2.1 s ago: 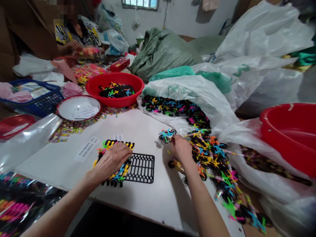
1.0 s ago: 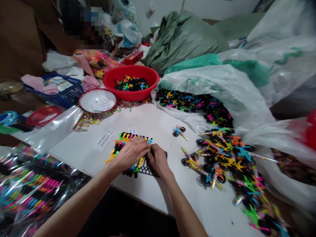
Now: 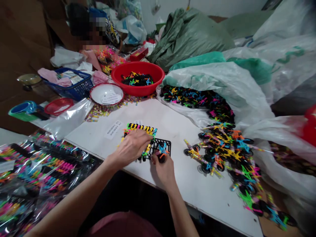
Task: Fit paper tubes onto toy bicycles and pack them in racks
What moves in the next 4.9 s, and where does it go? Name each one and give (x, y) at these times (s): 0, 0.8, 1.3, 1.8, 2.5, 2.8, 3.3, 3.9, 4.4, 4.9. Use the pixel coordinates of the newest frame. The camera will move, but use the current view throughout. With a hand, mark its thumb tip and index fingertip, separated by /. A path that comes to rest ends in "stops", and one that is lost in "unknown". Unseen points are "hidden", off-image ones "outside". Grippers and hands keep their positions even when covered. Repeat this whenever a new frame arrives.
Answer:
blue toy bicycle: (172, 134) (155, 150) (153, 152) (153, 152) (153, 152) hidden hidden hidden hidden hidden
yellow toy bicycle: (193, 151) (193, 151) (190, 143) (179, 136) (169, 136) (164, 138) (159, 136) (153, 135) (153, 135) hidden
yellow and blue toy bicycle: hidden hidden hidden hidden hidden hidden hidden hidden (174, 127) (167, 135)
left hand: (152, 142)/(156, 139) (156, 160)/(155, 159) (148, 137)/(146, 132) (149, 136)/(148, 135) (159, 138)/(162, 140) (163, 141)/(164, 137) (164, 138)/(162, 140) (156, 141)/(156, 142) (153, 138)/(154, 140) (172, 130)/(168, 133)

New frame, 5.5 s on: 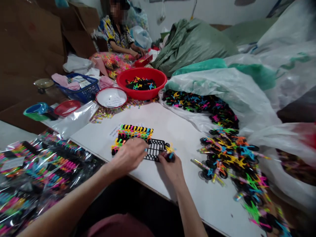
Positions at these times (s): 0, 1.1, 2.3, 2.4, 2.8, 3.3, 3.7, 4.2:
black plastic rack: (141, 146) (135, 150) stops
yellow and blue toy bicycle: (169, 152) (148, 149) (143, 157) (143, 157) hidden hidden hidden hidden
orange toy bicycle: hidden hidden (170, 141) (172, 141) (157, 144) (149, 142) (147, 140) (149, 137)
left hand: (146, 148)/(149, 145) (147, 159)/(152, 157) (147, 144)/(150, 146) (147, 144)/(151, 146) (149, 144)/(152, 143) (151, 148)/(151, 138) (150, 145)/(151, 140) (148, 141)/(151, 143)
right hand: (161, 153)/(162, 154) (168, 158)/(164, 153) (180, 148)/(178, 147) (178, 147)/(177, 144) (152, 149)/(151, 148) (150, 150)/(148, 146) (149, 148)/(146, 142) (151, 148)/(148, 146)

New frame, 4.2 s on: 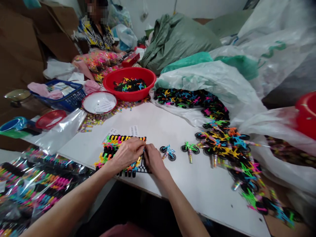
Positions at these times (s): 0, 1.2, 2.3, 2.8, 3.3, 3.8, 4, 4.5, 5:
blue toy bicycle: (168, 152) (151, 165) (143, 162) (144, 165) stops
green toy bicycle: (190, 148) (190, 148) (190, 148) (191, 149) (161, 147) (151, 144) (151, 145) (145, 139) (145, 139)
left hand: (143, 145)/(146, 146) (145, 170)/(149, 161) (146, 168)/(145, 169) (142, 169)/(147, 166) (147, 141)/(149, 141) (152, 149)/(153, 146) (154, 152)/(155, 152) (153, 156)/(157, 155) (150, 154)/(154, 154)
right hand: (147, 151)/(145, 149) (147, 167)/(145, 165) (145, 166)/(144, 166) (187, 154)/(191, 154) (153, 150)/(153, 147) (152, 151)/(149, 147) (154, 153)/(152, 152) (186, 149)/(181, 150) (182, 148)/(177, 146)

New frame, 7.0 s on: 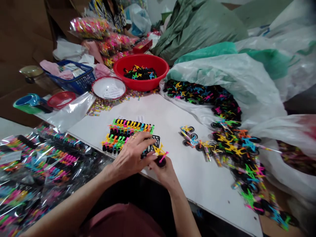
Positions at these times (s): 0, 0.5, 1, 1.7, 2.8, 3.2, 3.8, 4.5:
yellow and pink toy bicycle: (159, 155) (160, 153) (165, 157) (168, 159) (158, 150) (152, 147) (151, 150) (151, 150)
blue and pink toy bicycle: (191, 140) (191, 140) (191, 140) (191, 140) (191, 140) (191, 140) (189, 131) (180, 141)
yellow and blue toy bicycle: (187, 130) (187, 130) (187, 130) (187, 130) (187, 130) (187, 130) (181, 131) (172, 132)
left hand: (156, 156)/(159, 145) (165, 152)/(162, 152) (167, 153)/(165, 153) (169, 153)/(166, 153) (148, 155)/(153, 154) (153, 157)/(154, 156) (146, 156)/(148, 146) (151, 155)/(152, 155)
right hand: (150, 160)/(149, 162) (161, 163)/(162, 157) (173, 164)/(171, 156) (172, 168)/(172, 160) (150, 154)/(151, 154) (151, 157)/(148, 155) (188, 136)/(183, 134) (178, 146)/(179, 148)

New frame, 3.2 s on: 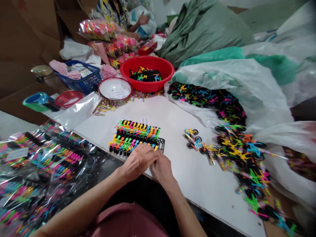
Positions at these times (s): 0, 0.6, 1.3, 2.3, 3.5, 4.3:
blue and pink toy bicycle: (195, 143) (192, 134) (182, 144) (164, 134) (167, 134) (167, 134)
yellow and blue toy bicycle: (191, 134) (184, 134) (176, 134) (176, 134) (161, 152) (159, 156)
left hand: (157, 159)/(158, 158) (151, 158)/(153, 148) (155, 157)/(156, 157) (166, 142)/(166, 138) (160, 152)/(164, 150) (156, 143)/(157, 136)
right hand: (155, 159)/(151, 157) (191, 139)/(186, 137) (181, 148)/(182, 150) (163, 143)/(159, 142) (160, 155)/(158, 154) (160, 162)/(160, 162)

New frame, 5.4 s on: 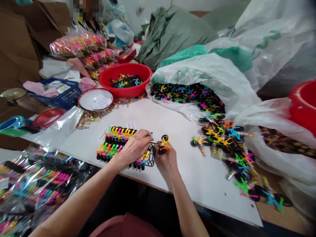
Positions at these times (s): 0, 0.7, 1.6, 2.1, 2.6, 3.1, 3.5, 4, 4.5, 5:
yellow and orange toy bicycle: (164, 144) (153, 138) (152, 135) (152, 135) (152, 135) (152, 135) (152, 135) hidden hidden hidden
yellow and green toy bicycle: (198, 141) (198, 141) (161, 154) (152, 152) (146, 156) (146, 156) (146, 156) (146, 156) hidden hidden
blue toy bicycle: hidden hidden hidden hidden (244, 124) (244, 124) (208, 126) (159, 148) (151, 133) (151, 135)
yellow toy bicycle: hidden hidden hidden hidden (212, 130) (188, 142) stops
left hand: (152, 143)/(155, 142) (155, 144)/(156, 145) (150, 148)/(153, 144) (152, 161)/(153, 161) (148, 159)/(151, 154) (153, 145)/(154, 144) (153, 144)/(155, 143) (150, 141)/(154, 141) stops
right hand: (157, 145)/(156, 144) (152, 145)/(151, 145) (153, 156)/(152, 157) (150, 160)/(147, 159) (225, 140)/(220, 137) (227, 134)/(219, 131) (204, 136)/(203, 135) (159, 145)/(161, 147) (151, 146)/(148, 142) (197, 141)/(191, 139)

